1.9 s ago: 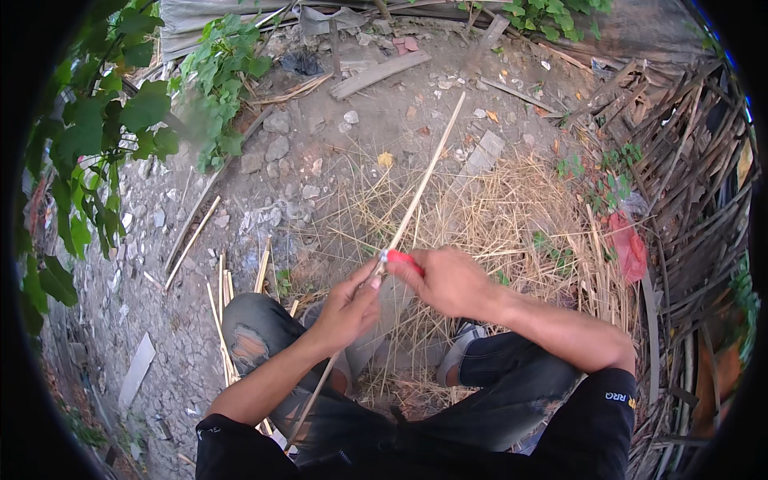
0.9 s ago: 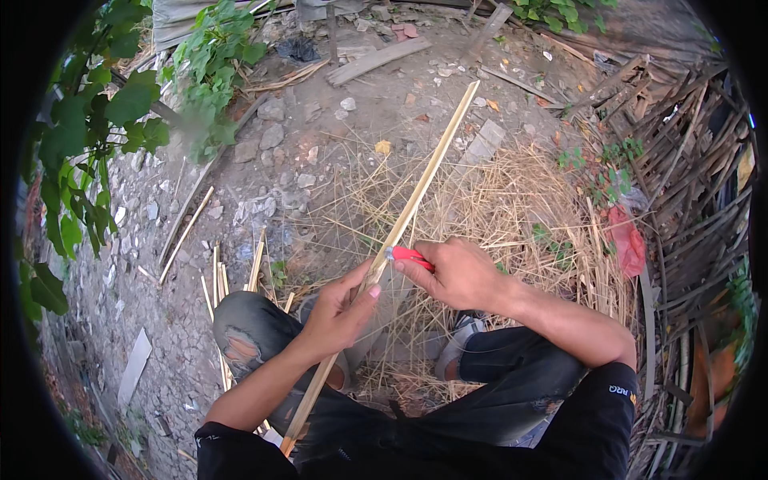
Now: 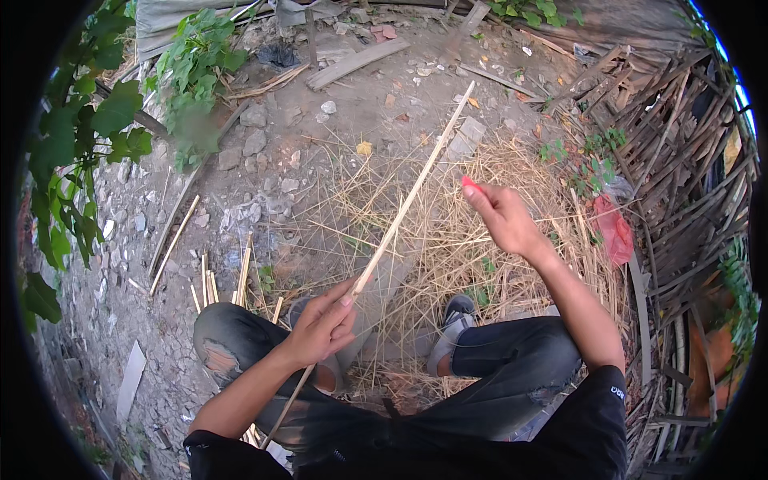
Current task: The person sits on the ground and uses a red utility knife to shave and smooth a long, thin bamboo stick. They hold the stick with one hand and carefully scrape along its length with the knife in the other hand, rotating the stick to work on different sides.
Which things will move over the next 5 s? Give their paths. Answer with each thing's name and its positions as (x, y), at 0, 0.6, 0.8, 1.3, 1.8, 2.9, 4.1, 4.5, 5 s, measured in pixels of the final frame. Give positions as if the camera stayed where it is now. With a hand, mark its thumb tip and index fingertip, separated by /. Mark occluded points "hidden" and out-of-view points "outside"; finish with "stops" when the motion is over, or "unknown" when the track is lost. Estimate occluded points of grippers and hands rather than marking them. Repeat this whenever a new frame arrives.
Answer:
long thin bamboo stick: (374, 262) (378, 285) (407, 301) (365, 262) (361, 265) (343, 257) (351, 261) (353, 252) (364, 268)
red utility knife: (476, 190) (473, 167) (546, 173) (396, 266) (423, 203) (505, 163) (484, 175) (382, 260) (442, 185)
left hand: (346, 301)/(363, 277) (352, 318)/(365, 292) (364, 338)/(377, 306) (366, 295)/(354, 260) (363, 298)/(354, 261) (341, 303)/(335, 271) (350, 301)/(342, 275) (356, 290)/(346, 259) (358, 309)/(352, 278)
right hand: (465, 192)/(476, 216) (469, 166)/(479, 200) (540, 162)/(537, 195) (388, 270)/(409, 273) (415, 204)/(433, 216) (495, 172)/(513, 183) (480, 172)/(491, 173) (377, 267)/(400, 269) (439, 178)/(453, 199)

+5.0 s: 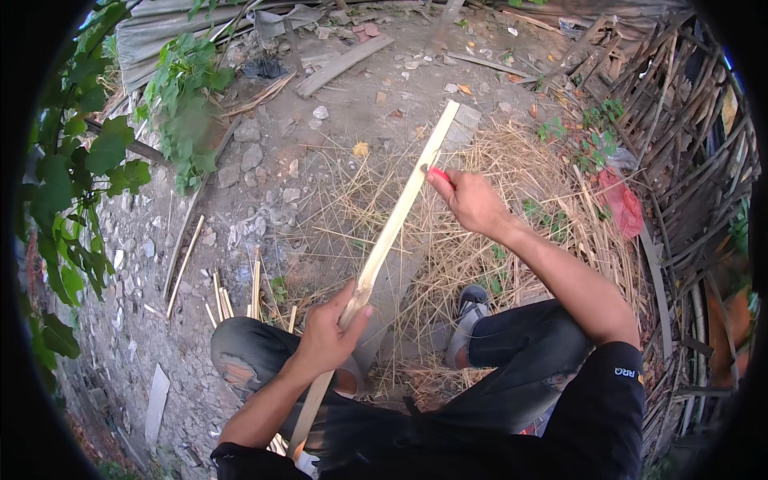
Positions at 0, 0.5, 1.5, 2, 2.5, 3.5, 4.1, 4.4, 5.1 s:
long thin bamboo stick: (370, 271) (387, 283) (382, 279) (370, 277) (382, 284) (391, 297) (398, 299) (405, 299) (399, 302)
red utility knife: (440, 179) (538, 158) (473, 173) (431, 203) (462, 161) (520, 158) (511, 152) (542, 142) (504, 156)
left hand: (368, 312)/(359, 282) (369, 335)/(359, 304) (373, 321)/(363, 284) (369, 308)/(359, 269) (374, 321)/(366, 293) (372, 335)/(374, 310) (378, 335)/(382, 311) (384, 338)/(387, 314) (384, 333)/(387, 308)
right hand: (436, 172)/(453, 191) (523, 158)/(532, 176) (430, 208)/(472, 191) (416, 213)/(439, 215) (453, 159)/(468, 181) (513, 152)/(523, 179) (491, 157)/(496, 165) (513, 141)/(519, 153) (484, 169)/(492, 172)

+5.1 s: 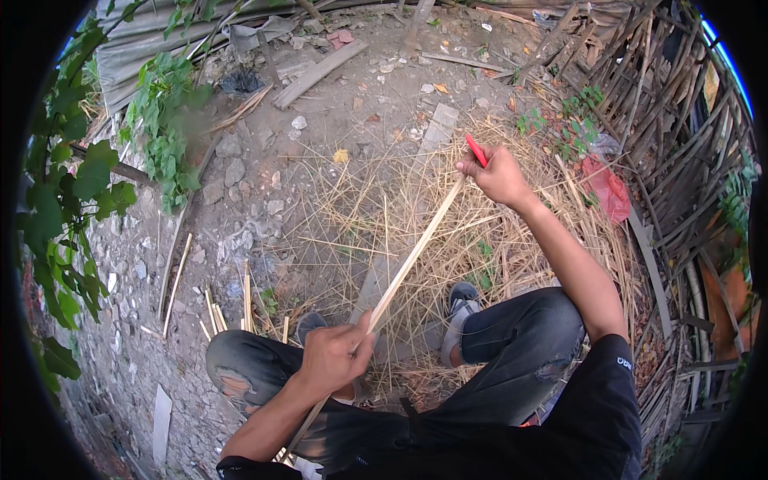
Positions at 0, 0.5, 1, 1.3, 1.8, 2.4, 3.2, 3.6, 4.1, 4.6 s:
long thin bamboo stick: (383, 305) (360, 292) (348, 290) (366, 289) (364, 291) (372, 294) (357, 292) (353, 283) (368, 290) (370, 279)
red utility knife: (478, 152) (455, 213) (474, 154) (467, 151) (455, 151) (462, 147) (417, 195) (400, 209) (443, 199) (459, 155)
left hand: (371, 337)/(372, 312) (352, 327)/(349, 305) (344, 320)/(340, 296) (357, 326)/(354, 303) (352, 328)/(354, 303) (359, 329)/(363, 306) (348, 323)/(351, 309) (347, 314)/(340, 295) (362, 329)/(357, 306) (365, 331)/(359, 303)
right hand: (459, 166)/(468, 169) (447, 246)/(455, 243) (480, 154)/(479, 171) (460, 158)/(468, 168) (452, 152)/(465, 163) (458, 145)/(469, 158) (409, 196)/(419, 201) (384, 207)/(395, 217) (418, 166)/(425, 181) (460, 149)/(467, 169)

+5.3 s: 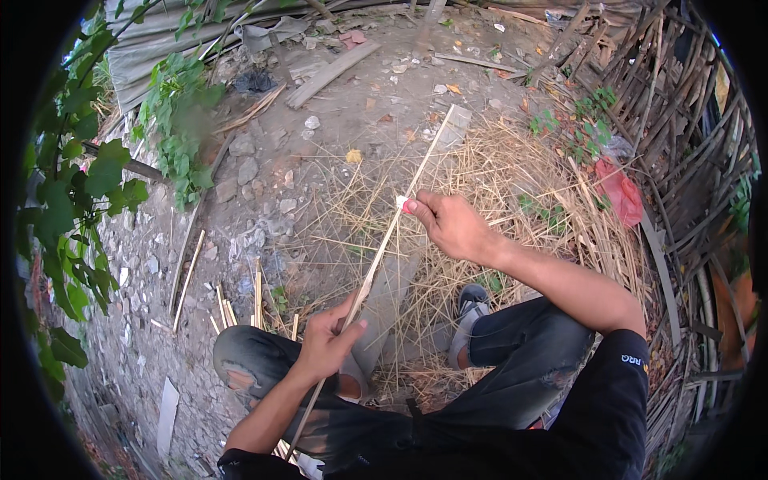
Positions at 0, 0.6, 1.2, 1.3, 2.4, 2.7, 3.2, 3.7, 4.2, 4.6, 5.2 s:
long thin bamboo stick: (370, 276) (356, 265) (376, 268) (375, 268) (356, 250) (350, 249) (355, 251) (352, 251) (339, 252) (327, 251) (331, 252)
red utility knife: (410, 208) (385, 258) (438, 174) (434, 177) (422, 239) (460, 208) (492, 205) (442, 239) (412, 271) (436, 244) (438, 239)
left hand: (362, 324)/(359, 290) (358, 311)/(355, 275) (365, 319)/(377, 292) (363, 318)/(377, 293) (352, 304)/(365, 281) (349, 299)/(363, 274) (354, 301)/(369, 276) (350, 291)/(368, 277) (337, 296)/(352, 282) (324, 295)/(341, 284) (325, 295)/(343, 285)
right hand: (411, 204)/(424, 214) (367, 241)/(371, 263) (428, 172)/(439, 179) (423, 179)/(434, 183) (393, 212)/(415, 234) (467, 151)/(473, 197) (506, 122)/(518, 183) (429, 177)/(457, 231) (382, 275)/(380, 303) (408, 233)/(437, 264) (410, 226)/(434, 260)

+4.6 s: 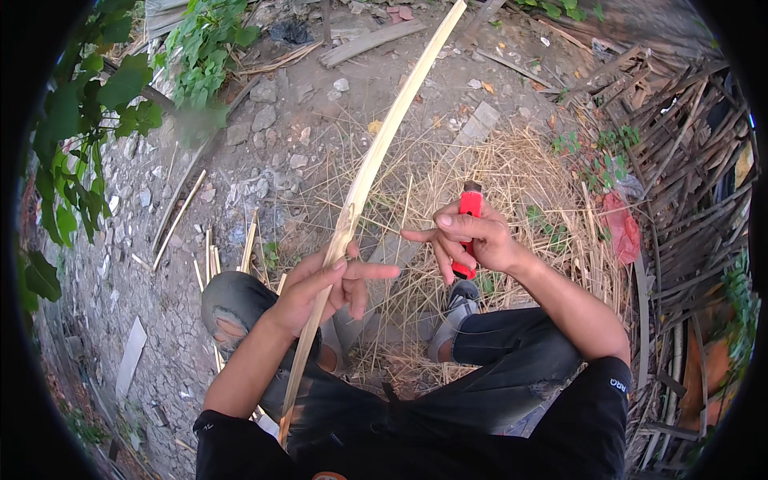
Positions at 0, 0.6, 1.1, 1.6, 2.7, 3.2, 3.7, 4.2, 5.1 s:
long thin bamboo stick: (350, 214) (355, 215) (355, 214) (360, 214) (364, 228) (388, 246) (374, 237) (375, 236) (379, 256)
red utility knife: (468, 230) (472, 227) (508, 218) (519, 220) (458, 219) (426, 226) (414, 215) (410, 223) (444, 195)
left hand: (338, 259)/(358, 251) (339, 259)/(360, 253) (341, 262)/(364, 249) (344, 263)/(365, 253) (353, 259)/(373, 249) (382, 279)/(391, 258) (360, 272)/(378, 264) (363, 271)/(383, 265) (360, 288)/(371, 300)
right hand: (443, 214)/(463, 251) (448, 207)/(462, 246) (511, 157)/(526, 204) (536, 141)/(547, 197) (432, 214)/(438, 225) (404, 246)/(413, 246) (410, 227)/(423, 227) (406, 233)/(422, 240) (433, 195)/(459, 225)

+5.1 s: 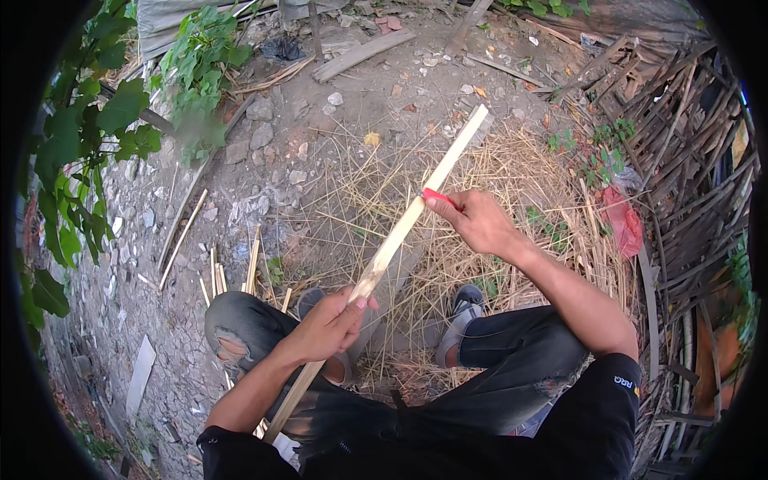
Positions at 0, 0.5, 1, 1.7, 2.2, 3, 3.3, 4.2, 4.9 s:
long thin bamboo stick: (379, 264) (393, 275) (374, 252) (385, 272) (368, 254) (373, 251) (374, 254) (392, 276) (388, 266)
red utility knife: (440, 200) (561, 157) (404, 248) (480, 170) (395, 257) (400, 250) (430, 199) (512, 160) (473, 194)
left hand: (361, 296)/(374, 307) (361, 313)/(376, 322) (366, 273)/(371, 250) (376, 302)/(373, 275) (366, 286)/(360, 258) (364, 286)/(366, 256) (364, 288)/(363, 261) (369, 319)/(372, 289) (364, 312)/(368, 280)
right hand: (429, 202)/(457, 229) (559, 153)/(554, 185) (397, 255)/(425, 267) (468, 172)/(487, 202) (390, 267)/(414, 268) (396, 254)/(418, 261) (421, 201)/(442, 224) (510, 156)/(521, 185) (466, 197)/(488, 220)

